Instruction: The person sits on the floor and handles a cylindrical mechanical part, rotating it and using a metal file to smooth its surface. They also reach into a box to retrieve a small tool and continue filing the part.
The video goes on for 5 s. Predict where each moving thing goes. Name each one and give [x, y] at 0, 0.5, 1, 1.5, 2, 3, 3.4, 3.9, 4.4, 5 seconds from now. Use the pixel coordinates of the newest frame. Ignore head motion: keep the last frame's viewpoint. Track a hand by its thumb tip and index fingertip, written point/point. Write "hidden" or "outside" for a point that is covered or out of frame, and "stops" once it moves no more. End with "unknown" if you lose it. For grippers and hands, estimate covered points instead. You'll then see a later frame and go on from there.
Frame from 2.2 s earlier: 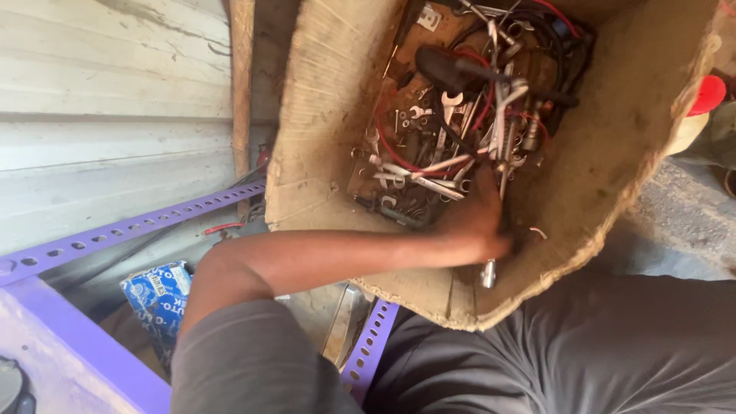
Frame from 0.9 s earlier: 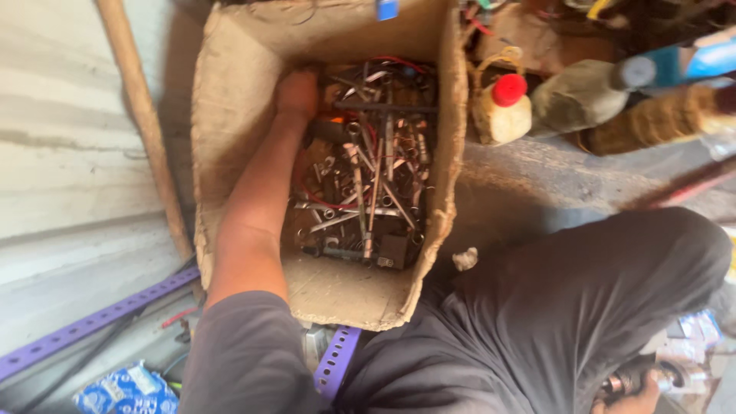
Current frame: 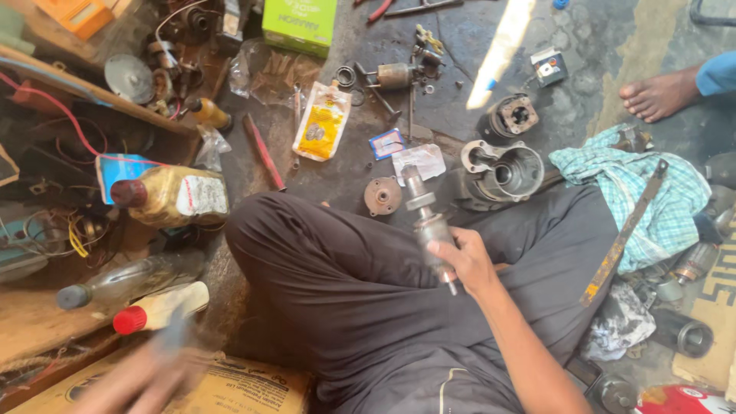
cylindrical motor armature with shaft: [431, 232] [406, 295] [391, 297] [382, 290] [388, 290] [420, 249] [417, 247] [437, 246] [434, 250] [435, 244]
flat blue-grey metal file: [175, 330] [454, 267] [433, 268] [418, 259] [433, 267] [469, 259] [473, 265] [489, 325] [466, 326] [473, 313]
silver cast motor housing: [503, 170] [503, 170] [547, 189] [538, 183] [524, 191] stops
left hand: [216, 314]/[225, 287] [408, 281]/[436, 291] [380, 279]/[427, 291] [361, 271]/[415, 275] [378, 267]/[420, 296] [436, 249]/[405, 272] [389, 266]/[423, 239] [435, 274]/[459, 257] [446, 279]/[464, 258] [446, 276]/[462, 261]
right hand: [432, 246]/[428, 245] [444, 285]/[456, 271] [522, 206]/[579, 176] [490, 220]/[527, 176] [425, 246]/[437, 195] [450, 273]/[452, 268] [472, 270]/[459, 272] [486, 340]/[504, 310] [466, 330]/[466, 302] [476, 321]/[468, 294]

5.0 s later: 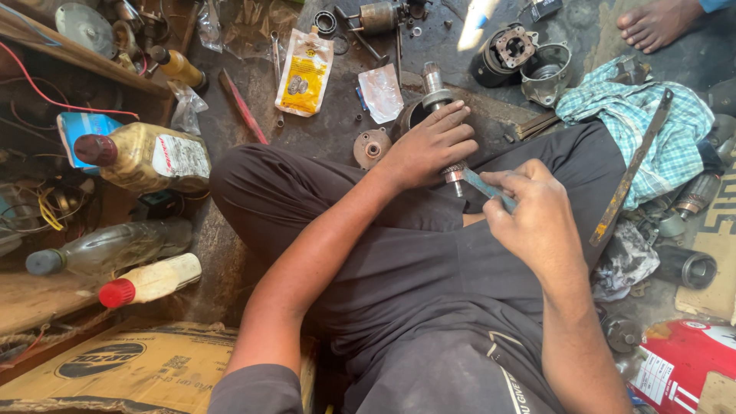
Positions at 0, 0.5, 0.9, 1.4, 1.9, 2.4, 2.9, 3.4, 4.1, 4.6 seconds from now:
flat blue-grey metal file: [490, 191] [496, 192] [491, 208] [482, 210] [493, 197] [493, 206] [483, 208] [487, 212] [475, 215] [476, 222]
right hand: [492, 199]/[485, 171] [476, 176]/[479, 164] [467, 181]/[470, 173] [466, 181]/[469, 176] [472, 182]/[478, 171] [467, 179]/[471, 175] [466, 176]/[472, 171] [467, 177]/[471, 172] [459, 189]/[462, 182] [459, 187]/[460, 179]

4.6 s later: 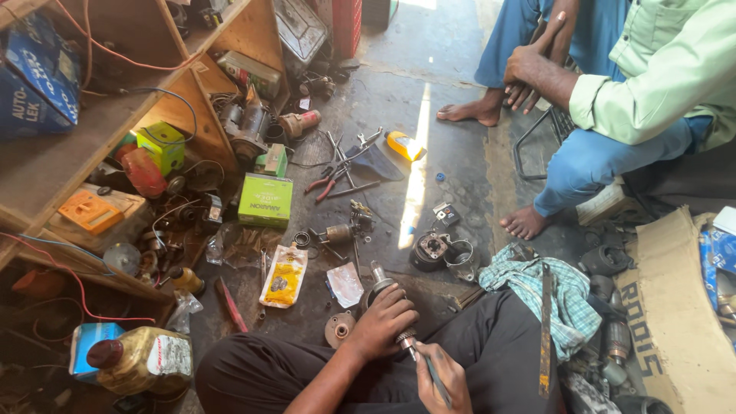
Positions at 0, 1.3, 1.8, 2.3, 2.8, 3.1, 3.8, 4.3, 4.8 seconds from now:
flat blue-grey metal file: [437, 378] [436, 369] [436, 356] stops

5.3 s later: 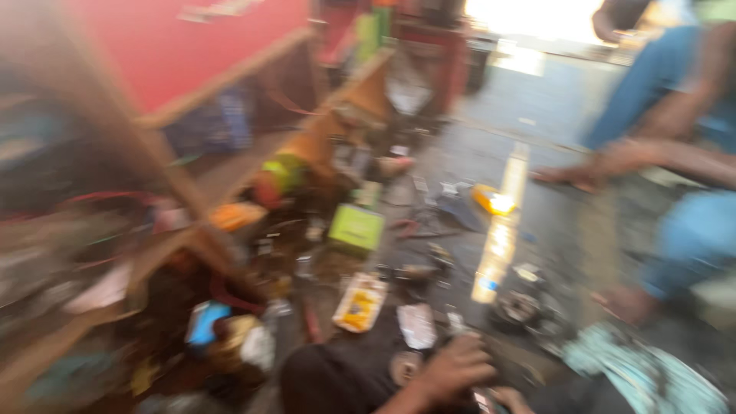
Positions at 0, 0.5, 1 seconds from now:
cylindrical motor armature with shaft: [469, 359] [459, 347] [471, 352]
left hand: [473, 387]/[484, 375] [478, 380]/[494, 368] [484, 387]/[507, 361]

